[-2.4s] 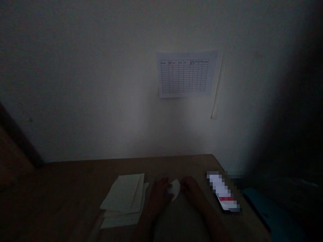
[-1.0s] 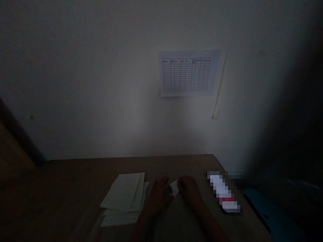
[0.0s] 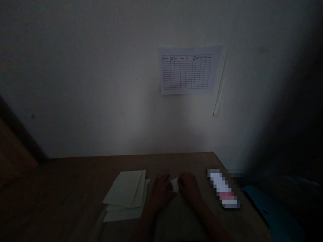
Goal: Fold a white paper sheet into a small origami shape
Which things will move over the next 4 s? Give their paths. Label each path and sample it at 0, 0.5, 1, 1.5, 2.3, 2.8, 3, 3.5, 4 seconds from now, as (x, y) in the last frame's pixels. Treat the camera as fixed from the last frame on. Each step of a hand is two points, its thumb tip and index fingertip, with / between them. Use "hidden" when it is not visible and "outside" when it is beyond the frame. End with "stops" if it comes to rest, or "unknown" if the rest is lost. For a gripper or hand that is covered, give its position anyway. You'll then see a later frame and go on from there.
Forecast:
left hand: (174, 195)/(172, 190) (173, 195)/(173, 187) (175, 196)/(178, 189) (176, 199)/(177, 187) (176, 200)/(174, 181) (175, 199)/(175, 181) (175, 200)/(174, 181) (176, 199)/(178, 188) (176, 200)/(178, 186)

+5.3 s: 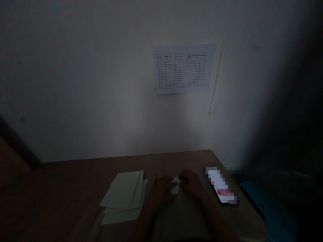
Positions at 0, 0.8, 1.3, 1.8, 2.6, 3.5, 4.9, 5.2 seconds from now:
left hand: (175, 198)/(177, 184) (176, 197)/(177, 183) (173, 194)/(178, 183) (173, 195)/(176, 184) (169, 196)/(170, 180) (171, 190)/(172, 186) stops
right hand: (181, 185)/(179, 178) (183, 181)/(179, 179) (181, 189)/(177, 179) (179, 197)/(177, 179) (181, 187)/(178, 184) stops

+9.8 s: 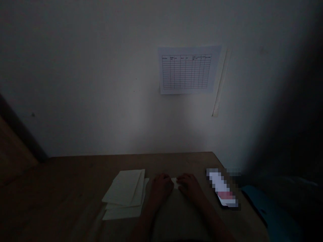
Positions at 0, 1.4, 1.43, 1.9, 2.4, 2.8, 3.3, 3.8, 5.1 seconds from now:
left hand: (171, 186)/(173, 184) (174, 193)/(175, 187) (174, 192)/(175, 187) (173, 190)/(176, 186) stops
right hand: (181, 188)/(177, 182) (181, 180)/(179, 178) (181, 181)/(179, 180) (181, 190)/(181, 190) (181, 185)/(180, 184) (182, 179)/(180, 177) (181, 183)/(178, 180) (180, 192)/(179, 190) (183, 179)/(179, 175)

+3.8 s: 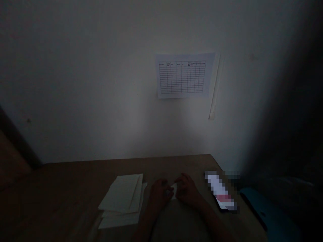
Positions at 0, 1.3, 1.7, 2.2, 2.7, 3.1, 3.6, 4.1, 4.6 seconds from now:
right hand: (179, 197)/(177, 195) (181, 183)/(178, 179) (180, 185)/(178, 182) (179, 189)/(178, 187) (179, 197)/(178, 193) (179, 197)/(177, 190) (179, 185)/(178, 185) (180, 183)/(179, 181) (180, 187)/(178, 186)

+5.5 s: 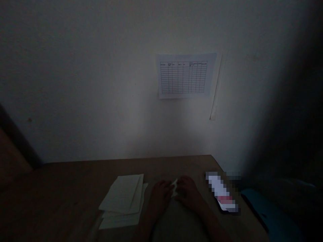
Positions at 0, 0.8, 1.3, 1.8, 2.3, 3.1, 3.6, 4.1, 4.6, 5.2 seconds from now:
right hand: (177, 198)/(176, 191) (177, 195)/(176, 192) (180, 190)/(178, 191) (179, 189)/(179, 187) (179, 190)/(178, 186) (182, 191)/(178, 186) (183, 191)/(178, 187) (180, 191)/(178, 188) (181, 191)/(178, 186) (184, 191)/(178, 186)

